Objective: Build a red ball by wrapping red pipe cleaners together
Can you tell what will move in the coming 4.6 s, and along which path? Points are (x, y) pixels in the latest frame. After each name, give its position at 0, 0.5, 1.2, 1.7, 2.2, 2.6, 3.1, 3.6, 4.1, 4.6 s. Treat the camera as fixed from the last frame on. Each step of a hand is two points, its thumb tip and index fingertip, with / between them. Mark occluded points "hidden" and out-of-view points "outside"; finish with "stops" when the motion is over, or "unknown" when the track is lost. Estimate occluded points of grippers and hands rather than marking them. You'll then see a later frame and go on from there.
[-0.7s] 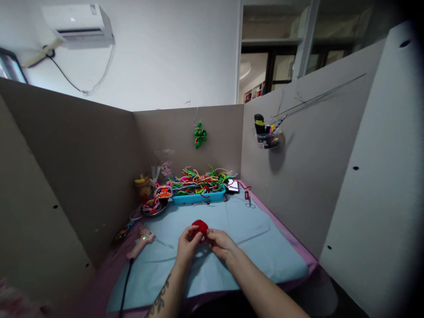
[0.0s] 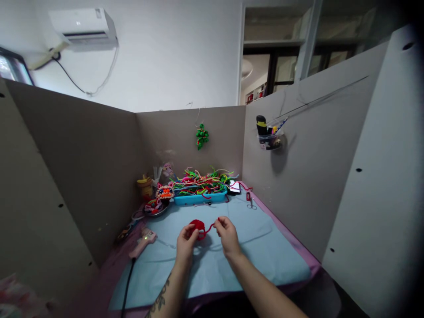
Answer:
red pipe cleaner ball: (197, 229) (195, 229) (202, 228) (205, 230) (204, 230) (205, 231) (205, 231) (206, 228) stops
left hand: (198, 230)/(195, 227) (193, 228)/(190, 226) (202, 232)/(199, 229) (205, 235)/(202, 229) (207, 235)/(201, 222) (206, 234)/(199, 222) (209, 237)/(200, 222) (204, 233)/(196, 221) (207, 237)/(205, 227) (207, 233)/(205, 225)
right hand: (214, 220)/(216, 225) (230, 215)/(232, 216) (209, 229)/(210, 230) (210, 229)/(204, 226) (208, 234)/(206, 231) (207, 237)/(207, 231) (211, 231)/(212, 235) unknown

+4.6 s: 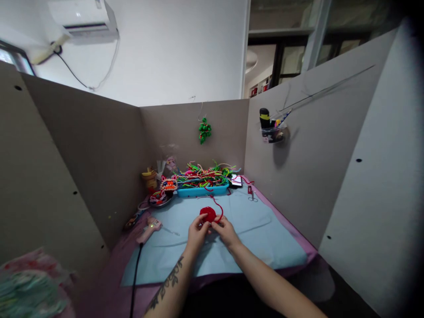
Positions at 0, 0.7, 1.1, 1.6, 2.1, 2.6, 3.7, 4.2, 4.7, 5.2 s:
right hand: (212, 222)/(213, 221) (215, 219)/(219, 222) (217, 218)/(218, 220) (215, 220)/(217, 221) (227, 216)/(225, 208) (227, 213)/(218, 207) (219, 215)/(220, 216) (214, 224)/(218, 210) (209, 232)/(215, 211) (214, 226)/(217, 212)

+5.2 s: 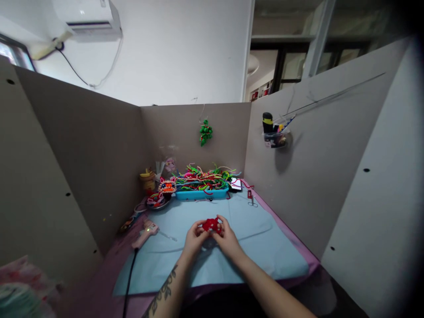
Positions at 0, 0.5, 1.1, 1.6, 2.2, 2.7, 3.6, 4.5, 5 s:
left hand: (211, 231)/(207, 223) (210, 231)/(207, 221) (209, 229)/(205, 220) (210, 230)/(207, 222) (211, 231)/(208, 224) (213, 233)/(208, 226) (204, 226)/(202, 221) (208, 228)/(206, 223) (209, 229)/(207, 224)
right hand: (213, 233)/(216, 217) (219, 231)/(218, 234) (213, 235)/(215, 240) (217, 229)/(215, 228) (218, 227)/(217, 225) (217, 230)/(215, 233) (215, 234)/(212, 235) unknown

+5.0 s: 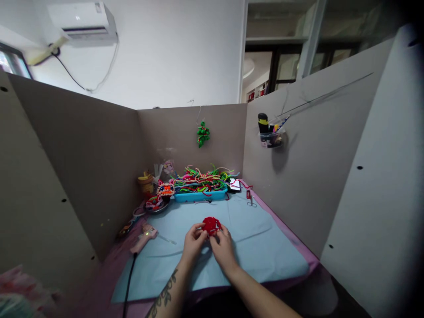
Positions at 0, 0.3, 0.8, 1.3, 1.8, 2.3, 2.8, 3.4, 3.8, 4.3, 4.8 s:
left hand: (208, 231)/(206, 225) (206, 229)/(203, 224) (199, 226)/(197, 222) (203, 228)/(201, 224) (211, 235)/(205, 226) (209, 233)/(205, 228) (210, 234)/(206, 229) (210, 235)/(206, 230) (212, 234)/(207, 229) (213, 236)/(212, 228) (212, 234)/(212, 230)
right hand: (213, 235)/(210, 233) (217, 235)/(212, 235) (224, 232)/(222, 234) (224, 226)/(219, 230) (216, 229)/(214, 231) (216, 231)/(212, 232) (216, 230)/(217, 234) (214, 232)/(214, 239) stops

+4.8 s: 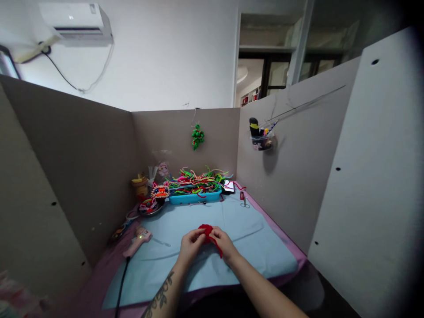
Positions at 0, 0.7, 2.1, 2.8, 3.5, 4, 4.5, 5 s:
left hand: (206, 235)/(206, 231) (201, 232)/(200, 231) (202, 233)/(200, 228) (208, 241)/(206, 232) (204, 233)/(200, 223) (204, 233)/(200, 223) (202, 232)/(201, 228) (204, 234)/(203, 230)
right hand: (208, 233)/(210, 241) (210, 233)/(210, 238) (208, 233)/(207, 236) (210, 230)/(209, 236) (210, 233)/(210, 235) (209, 233)/(209, 236) (211, 226)/(209, 233) (211, 229)/(213, 232)

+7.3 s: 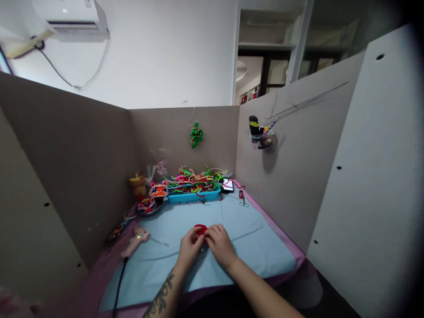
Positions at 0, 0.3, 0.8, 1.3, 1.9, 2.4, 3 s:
right hand: (208, 237)/(205, 238) (206, 237)/(204, 237) (209, 237)/(208, 241) (215, 234)/(213, 235) stops

